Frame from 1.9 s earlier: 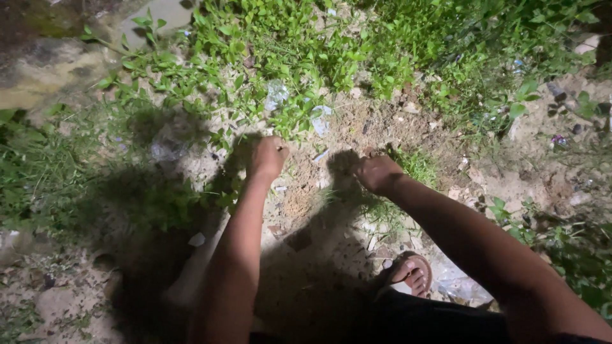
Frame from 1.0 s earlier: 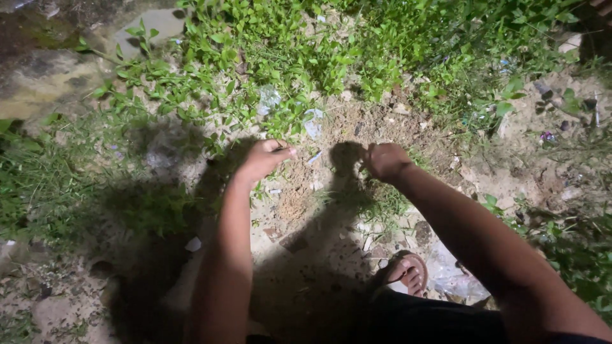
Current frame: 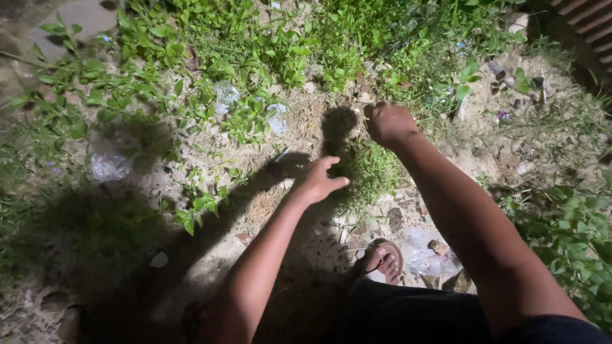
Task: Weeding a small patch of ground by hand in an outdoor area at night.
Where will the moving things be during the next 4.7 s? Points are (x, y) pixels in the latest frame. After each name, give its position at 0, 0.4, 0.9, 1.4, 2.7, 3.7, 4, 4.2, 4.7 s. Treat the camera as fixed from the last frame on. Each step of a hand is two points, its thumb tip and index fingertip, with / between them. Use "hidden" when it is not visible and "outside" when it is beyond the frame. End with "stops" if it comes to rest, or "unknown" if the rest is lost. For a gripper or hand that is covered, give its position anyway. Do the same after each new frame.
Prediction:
left hand: (347, 183)/(337, 159) (272, 156)/(273, 153) (240, 178)/(239, 169) (234, 185)/(233, 181) (226, 183)/(226, 183) (230, 172)/(230, 171) (231, 176)/(233, 178) (239, 175)/(239, 171) (274, 166)/(271, 163)
right hand: (370, 130)/(380, 128) (340, 154)/(340, 132) (327, 144)/(340, 153) (311, 138)/(333, 164) (324, 151)/(334, 159) (333, 161)/(342, 160) (332, 164)/(341, 158) (324, 147)/(337, 164) (343, 135)/(354, 136)

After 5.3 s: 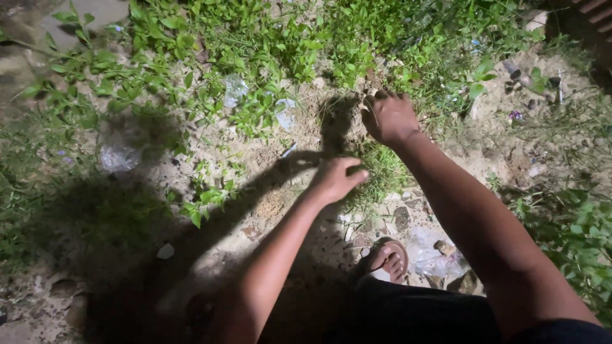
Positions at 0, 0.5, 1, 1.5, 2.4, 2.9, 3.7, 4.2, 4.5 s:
left hand: (364, 179)/(360, 170) (258, 146)/(263, 148) (241, 167)/(244, 167) (239, 176)/(241, 176) (235, 168)/(236, 172) (239, 167)/(237, 168) (252, 162)/(254, 161) (248, 162)/(248, 164) (244, 164)/(246, 167)
right hand: (372, 126)/(381, 121) (338, 142)/(353, 145) (319, 144)/(338, 163) (336, 159)/(347, 164) (322, 147)/(341, 163) (340, 159)/(351, 160) (331, 159)/(341, 163) (329, 158)/(343, 168) (332, 159)/(345, 167)

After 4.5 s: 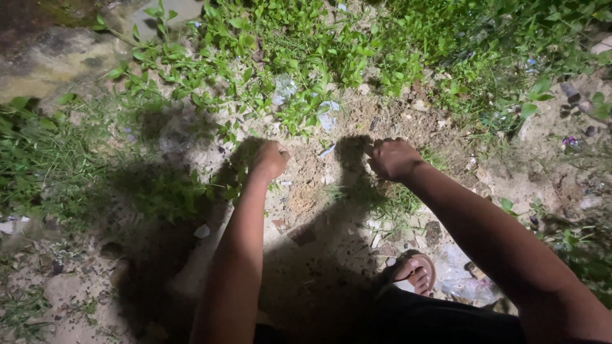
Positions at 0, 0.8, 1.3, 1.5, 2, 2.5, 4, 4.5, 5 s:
thin grass tuft: (334, 191) (334, 191) (334, 191) (334, 191) hidden hidden (325, 199) (334, 182) (343, 167)
left hand: (287, 158)/(287, 161) (291, 158)/(290, 160) (299, 158)/(297, 159) (305, 159)/(301, 160) (367, 169)/(361, 167) (384, 181)/(376, 174) (267, 168)/(264, 163) (268, 169)/(265, 164) (272, 168)/(270, 162)
right hand: (374, 163)/(385, 172) (372, 160)/(384, 173) (377, 162)/(385, 168) (368, 141)/(385, 168) (385, 136)/(393, 134) (394, 158)/(402, 154) (354, 182)/(334, 176) (343, 214)/(335, 205) (344, 202)/(347, 201)

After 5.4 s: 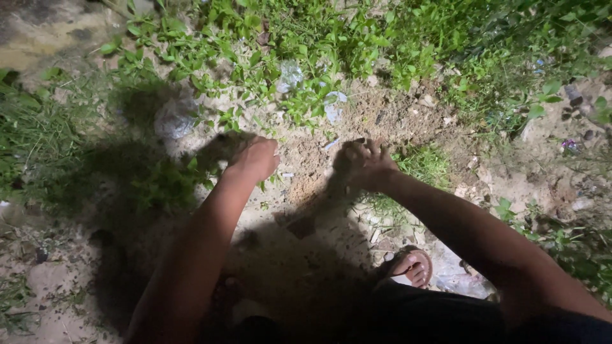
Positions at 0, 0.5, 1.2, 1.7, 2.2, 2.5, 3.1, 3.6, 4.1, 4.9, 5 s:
thin grass tuft: (356, 153) (406, 99) hidden hidden hidden hidden hidden hidden hidden hidden hidden
right hand: (348, 183)/(346, 154) (429, 106)/(435, 114) (383, 161)/(386, 162) (357, 170)/(363, 167) (360, 167)/(361, 167) (359, 150)/(361, 149) (374, 145)/(376, 145) (382, 148)/(384, 149) (421, 158)/(432, 153) (335, 166)/(335, 162) (329, 162)/(332, 165)

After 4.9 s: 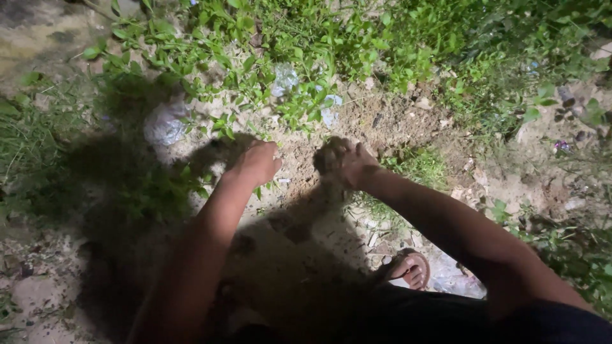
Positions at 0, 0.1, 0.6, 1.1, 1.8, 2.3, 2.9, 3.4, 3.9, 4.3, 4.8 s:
small weed sprig with roots: hidden hidden hidden hidden (335, 144) (348, 129) (340, 149) (377, 152) hidden hidden hidden
right hand: (333, 166)/(333, 162) (327, 162)/(330, 165) (334, 155)/(344, 156) (342, 148)/(330, 134) (343, 149)/(348, 154) (355, 143)/(355, 136) (347, 154)/(349, 161) (387, 162)/(392, 158) (352, 150)/(354, 148) (340, 133)/(341, 139) (346, 145)/(348, 146)

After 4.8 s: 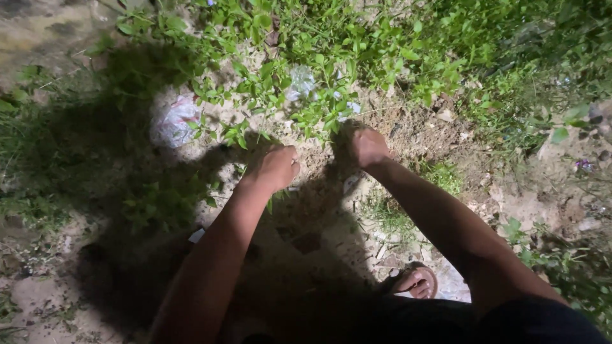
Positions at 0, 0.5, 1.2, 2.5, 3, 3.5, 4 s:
right hand: (358, 154)/(361, 154) (349, 146)/(361, 146) (354, 162)/(365, 158) (357, 127)/(355, 141) (373, 144)/(377, 146) (385, 154)/(390, 150) (386, 158)/(387, 154)

